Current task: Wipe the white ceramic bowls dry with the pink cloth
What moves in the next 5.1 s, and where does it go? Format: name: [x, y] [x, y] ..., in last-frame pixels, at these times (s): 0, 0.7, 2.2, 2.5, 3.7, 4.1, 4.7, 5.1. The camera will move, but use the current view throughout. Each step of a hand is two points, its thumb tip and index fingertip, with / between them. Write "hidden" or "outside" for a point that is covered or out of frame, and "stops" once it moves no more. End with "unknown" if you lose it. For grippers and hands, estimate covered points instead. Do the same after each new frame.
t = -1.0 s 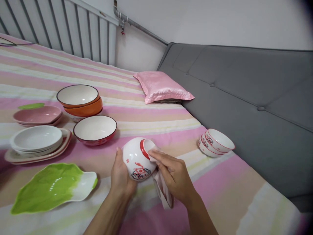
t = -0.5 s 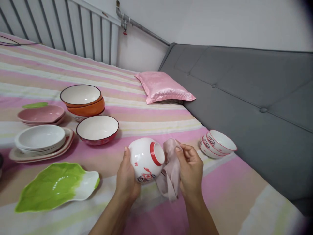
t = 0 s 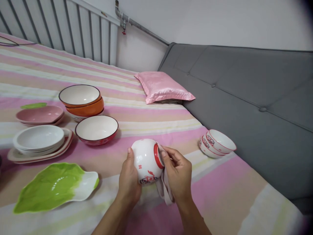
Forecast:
white ceramic bowl with red pattern and red foot: [147, 161] [148, 162] [154, 169] [154, 169] [152, 165] [155, 165] [149, 164] [146, 162]
pale pink cloth: [165, 184] [168, 186] [176, 188] [175, 188] [169, 187] [171, 186] [169, 192] [168, 191]
left hand: [133, 147]/[144, 144] [135, 147]/[146, 144] [144, 149]/[156, 146] [143, 149]/[155, 146] [140, 148]/[151, 145] [142, 149]/[151, 146] [138, 149]/[150, 146] [132, 148]/[148, 145]
right hand: [163, 152]/[161, 147] [162, 155]/[159, 152] [171, 159]/[162, 162] [171, 157]/[162, 154] [164, 158]/[164, 160] [170, 151]/[169, 152] [160, 168]/[154, 166] [161, 165]/[154, 165]

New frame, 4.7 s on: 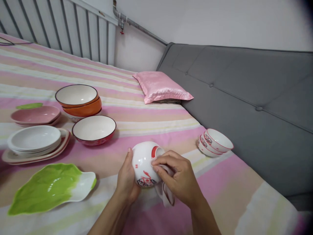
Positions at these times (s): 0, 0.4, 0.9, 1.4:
pale pink cloth: [166, 191] [165, 191] [166, 187] [168, 185]
right hand: [157, 167]/[151, 165] [158, 165]/[151, 165] [162, 164]/[159, 164] [168, 157]/[166, 157]

